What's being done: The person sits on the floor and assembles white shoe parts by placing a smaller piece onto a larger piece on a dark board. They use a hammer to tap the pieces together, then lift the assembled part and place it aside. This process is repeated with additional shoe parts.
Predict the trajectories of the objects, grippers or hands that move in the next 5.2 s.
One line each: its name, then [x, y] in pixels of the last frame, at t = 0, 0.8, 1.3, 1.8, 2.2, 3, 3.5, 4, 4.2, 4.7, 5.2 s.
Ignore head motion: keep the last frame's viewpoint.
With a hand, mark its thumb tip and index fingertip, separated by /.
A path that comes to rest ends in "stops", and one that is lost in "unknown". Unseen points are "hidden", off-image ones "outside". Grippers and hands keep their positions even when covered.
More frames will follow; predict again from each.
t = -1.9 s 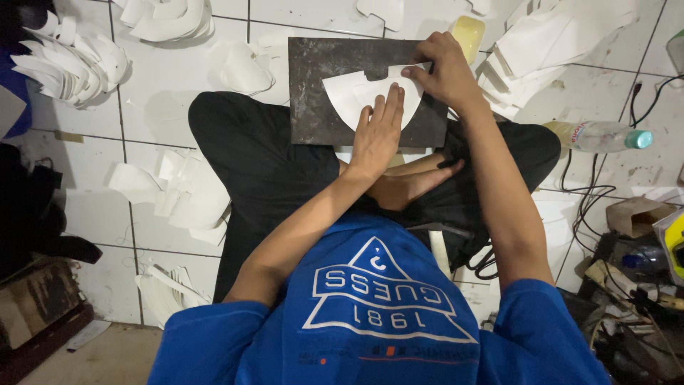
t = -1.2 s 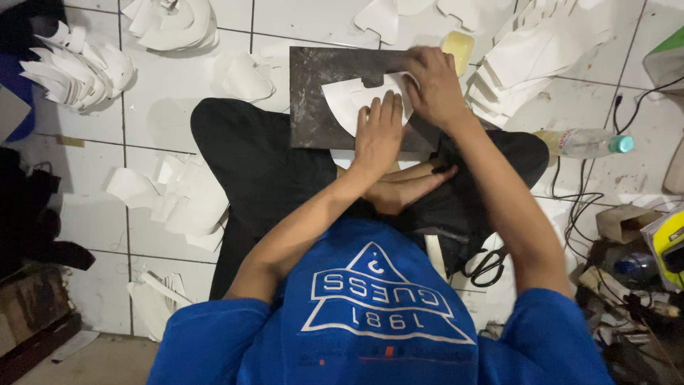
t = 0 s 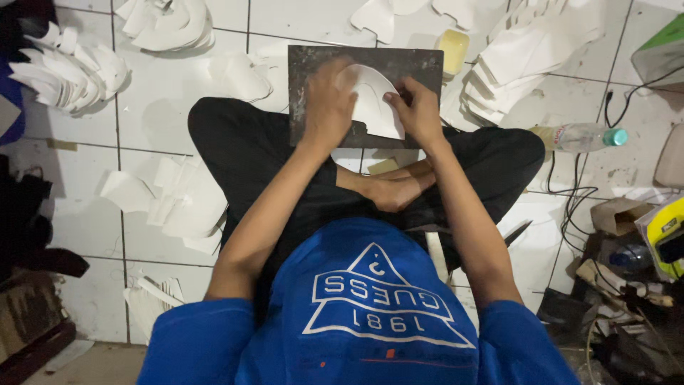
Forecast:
white half-oval layered shoe part: [372, 98] [364, 92] [357, 87] [361, 80] [359, 75] [371, 77] [374, 75] [376, 81] [376, 81] [371, 74] [371, 78]
left hand: [352, 94]/[358, 71] [369, 115]/[380, 99] [373, 126]/[382, 102] [360, 99]/[367, 83] [372, 106]/[374, 90] [359, 92]/[378, 60] [366, 90]/[376, 64] [356, 90]/[377, 67] [358, 90]/[379, 69] [369, 97]/[389, 91] [364, 99]/[388, 99]
right hand: [387, 96]/[395, 96] [386, 87]/[389, 88] [391, 72]/[390, 88] [389, 75]/[397, 90] [393, 55]/[402, 80] [390, 72]/[396, 75] [403, 74]/[415, 68] [400, 96]/[406, 91] [399, 97]/[405, 91] [398, 100]/[403, 93] [395, 106]/[405, 106]

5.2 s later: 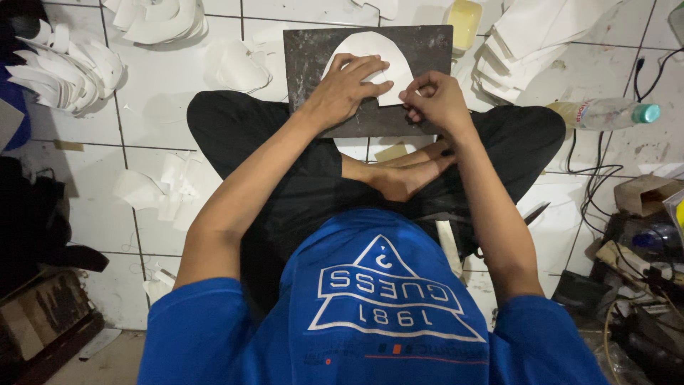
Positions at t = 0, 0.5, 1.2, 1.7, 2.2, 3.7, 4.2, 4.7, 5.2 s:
white half-oval layered shoe part: [372, 64] [371, 63] [370, 64] [371, 65] [375, 72] [365, 78] [369, 72] [360, 72] [365, 76]
hammer with pale handle: [448, 244] [448, 244] [448, 244] [448, 244] [448, 244] [399, 104] [403, 79] [388, 56] [361, 73]
left hand: [366, 88]/[391, 87] [381, 92]/[391, 86] [378, 95]/[393, 87] [383, 97]/[393, 86] [376, 94]/[392, 76] [386, 146]/[381, 123] [349, 78]/[365, 52] [334, 75]/[344, 37] [315, 78]/[327, 38]
right hand: [399, 93]/[409, 93] [400, 99]/[408, 93] [396, 99]/[397, 98] [393, 111]/[388, 104] [389, 140]/[395, 103] [409, 115]/[405, 122] [412, 87]/[410, 103] [398, 65]/[399, 84] [371, 83]/[371, 99]

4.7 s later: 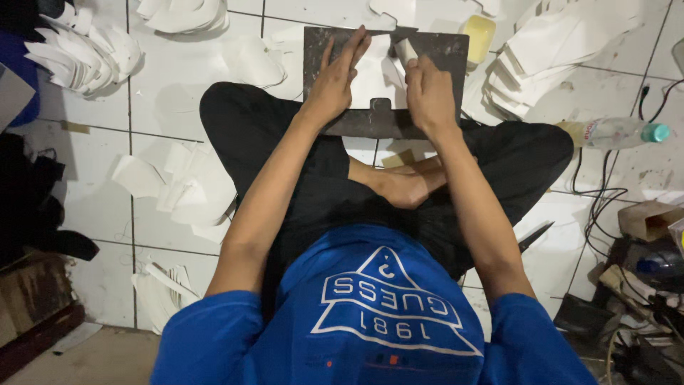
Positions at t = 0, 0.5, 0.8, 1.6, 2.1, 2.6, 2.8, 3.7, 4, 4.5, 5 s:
white half-oval layered shoe part: [376, 68] [382, 72] [383, 71] [386, 66] [341, 92] [431, 173] [451, 173] [453, 168] [410, 153] outside outside
hammer with pale handle: [406, 53] [378, 67] [368, 99] [503, 210] [540, 230] [545, 185] [539, 185] [528, 179] stops
left hand: [350, 70]/[364, 32] [331, 73]/[348, 32] [329, 57]/[338, 29] [380, 60]/[369, 35] [371, 145]/[352, 113] [432, 233]/[431, 207] [447, 235]/[449, 203] [456, 199]/[438, 205] [399, 169]/[399, 174] outside outside/[357, 20]
right hand: [415, 63]/[415, 83] [388, 77]/[386, 96] [375, 105]/[380, 118] [500, 218]/[499, 216] [528, 233]/[537, 232] [525, 199]/[534, 197] [522, 190]/[526, 186] [458, 195]/[466, 190] [421, 174]/[419, 176] [476, 117]/[470, 113] [470, 101]/[461, 98]

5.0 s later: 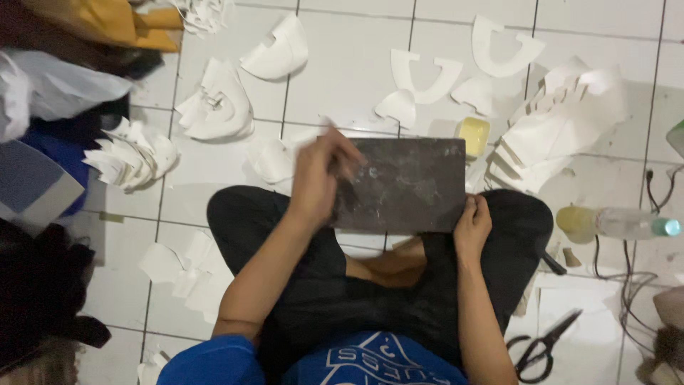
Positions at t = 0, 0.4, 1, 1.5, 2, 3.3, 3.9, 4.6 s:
small white notched shoe piece: [397, 108] [397, 108] [397, 108] [397, 108] [403, 85] [470, 220] [408, 196] [410, 201]
white U-shaped shoe piece: [424, 90] [424, 90] [424, 90] [424, 90] [424, 90] [404, 59] [369, 234] [489, 294]
left hand: [329, 123]/[361, 155] [384, 190]/[410, 225] [405, 216]/[415, 263] [409, 89]/[403, 77] [398, 93]/[389, 82] [397, 49]/[390, 49] [375, 238]/[371, 218] [399, 201]/[415, 189]
right hand: [473, 200]/[464, 196] [473, 200]/[466, 197] [476, 197]/[479, 190] [481, 193]/[481, 188] [478, 192]/[479, 185] [468, 227]/[482, 217] [431, 225]/[417, 232] [498, 299]/[518, 259]

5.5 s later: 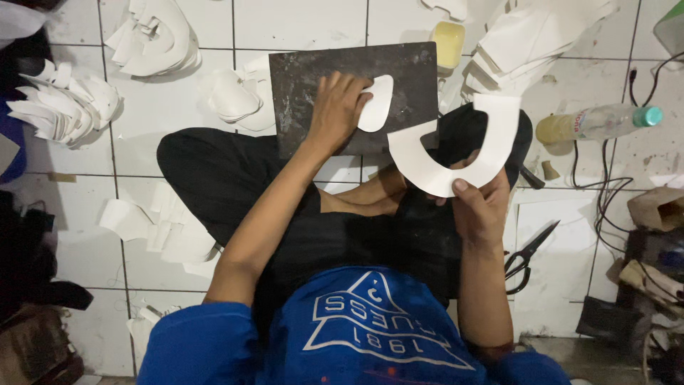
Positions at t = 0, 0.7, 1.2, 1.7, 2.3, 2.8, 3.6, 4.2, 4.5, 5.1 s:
white U-shaped shoe piece: [453, 178] [382, 158] [374, 153] [365, 155] [370, 147] [364, 137] [366, 137] [365, 137] [369, 145] [368, 137]
left hand: [372, 99]/[370, 87] [370, 151]/[368, 138] [362, 134]/[360, 134] [347, 127]/[352, 130] [361, 132]/[355, 124] [354, 121]/[344, 113] [357, 126]/[344, 124] [356, 122]/[342, 122] [356, 140]/[347, 138] [358, 122]/[345, 120]
right hand: [453, 184]/[466, 161] [404, 153]/[410, 140] [389, 130]/[397, 122] [375, 129]/[381, 132] [377, 130]/[388, 114] [380, 127]/[389, 115] [379, 125]/[397, 120] stops

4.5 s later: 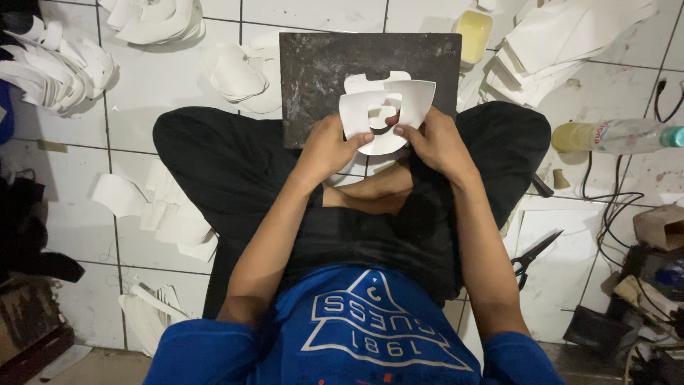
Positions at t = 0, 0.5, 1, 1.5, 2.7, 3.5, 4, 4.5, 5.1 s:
white U-shaped shoe piece: [381, 143] [380, 134] [380, 135] [380, 133] [369, 127] [369, 131] [367, 130] [368, 127] [374, 125]
left hand: [367, 136]/[357, 132] [371, 117]/[357, 112] [371, 121]/[355, 114] [370, 117]/[355, 111] [390, 161]/[386, 134] [402, 176]/[386, 135] [399, 154]/[387, 120] [398, 150]/[388, 124] [391, 129]/[389, 122]
right hand: [392, 126]/[407, 122] [393, 121]/[408, 119] [391, 121]/[409, 120] [390, 118]/[409, 117] [385, 117]/[404, 110] [403, 130]/[400, 120] [403, 108]/[411, 103] [414, 124]/[404, 118] [409, 92]/[425, 84]

